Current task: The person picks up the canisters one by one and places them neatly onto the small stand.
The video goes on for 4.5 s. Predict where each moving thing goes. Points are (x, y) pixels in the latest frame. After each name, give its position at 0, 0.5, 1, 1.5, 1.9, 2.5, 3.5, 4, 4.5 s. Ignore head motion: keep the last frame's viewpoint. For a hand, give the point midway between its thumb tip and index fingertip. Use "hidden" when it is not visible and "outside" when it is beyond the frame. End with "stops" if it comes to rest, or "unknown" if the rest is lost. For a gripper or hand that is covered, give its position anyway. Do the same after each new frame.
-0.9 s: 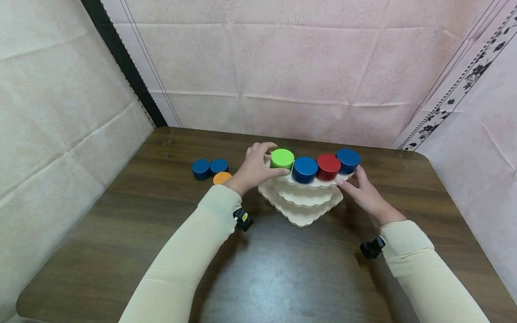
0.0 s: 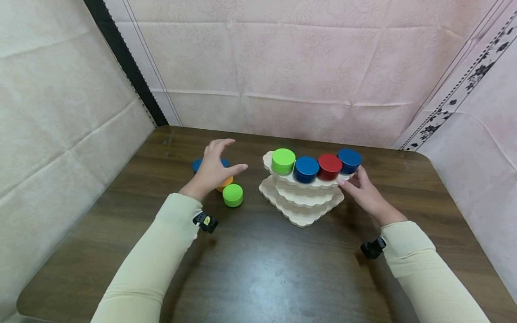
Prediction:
left hand: (239, 152) (217, 152) (203, 155) (196, 161) (196, 165) (197, 167) (198, 168) (192, 167) (195, 159)

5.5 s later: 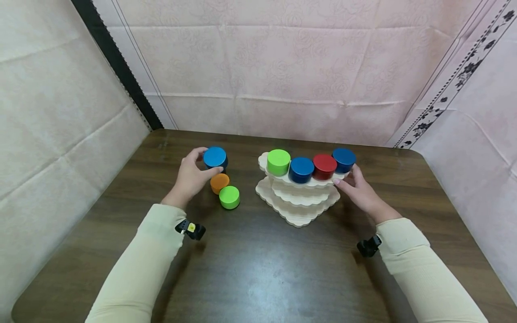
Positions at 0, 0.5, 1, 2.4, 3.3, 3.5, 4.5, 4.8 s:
blue canister: (215, 159) (233, 168) (250, 179) (276, 192) (283, 188) stops
left hand: (213, 158) (231, 168) (248, 179) (274, 191) (278, 189) (277, 187) (247, 181) (226, 173)

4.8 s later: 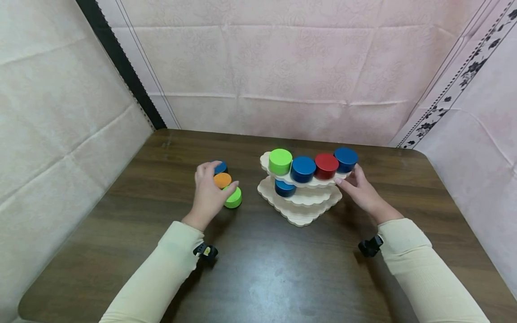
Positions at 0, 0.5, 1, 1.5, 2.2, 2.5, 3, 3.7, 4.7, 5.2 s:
green canister: (233, 198) (233, 198) (233, 198) (233, 198) (230, 196) (230, 195) (237, 192) (258, 196) (299, 205) (310, 207)
left hand: (228, 172) (218, 180) (228, 195) (230, 198) (229, 197) (229, 195) (235, 192) (256, 197) (295, 205) (307, 205)

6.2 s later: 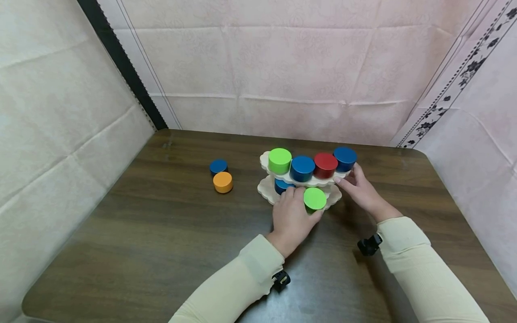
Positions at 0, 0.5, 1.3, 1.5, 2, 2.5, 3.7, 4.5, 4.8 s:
green canister: (314, 200) (317, 200) (318, 199) (318, 199) (319, 197) (319, 196) (321, 190) (317, 191) (317, 191)
left hand: (312, 202) (313, 201) (315, 202) (316, 201) (316, 199) (316, 199) (317, 195) (315, 197) (304, 194)

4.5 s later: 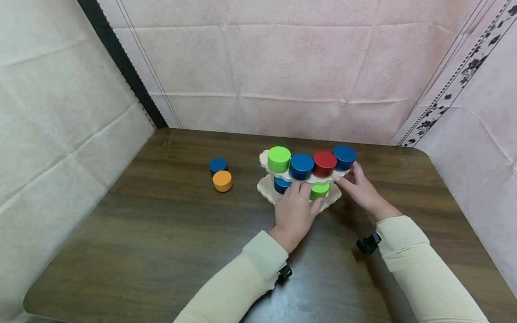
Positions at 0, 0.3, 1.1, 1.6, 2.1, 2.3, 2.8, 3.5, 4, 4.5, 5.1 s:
left hand: (314, 195) (303, 193) (261, 185) (241, 179) (225, 173) (222, 173) (220, 177) (219, 181) (220, 181) (221, 180) (230, 179)

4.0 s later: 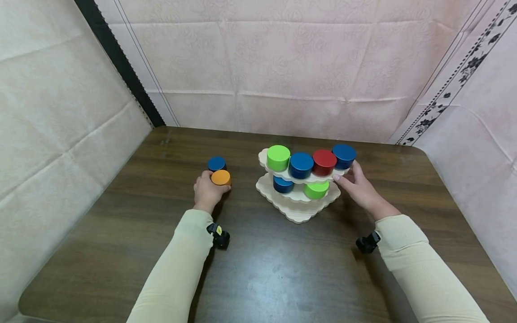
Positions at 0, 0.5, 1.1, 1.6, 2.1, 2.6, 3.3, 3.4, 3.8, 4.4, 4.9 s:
orange canister: (221, 179) (222, 178) (230, 176) (242, 181) (252, 187) (260, 192) (271, 196) (271, 196) (274, 197) (276, 198) (278, 200)
left hand: (219, 180) (220, 179) (228, 178) (240, 183) (250, 189) (258, 193) (269, 197) (271, 196) (274, 197) (276, 197) (280, 198)

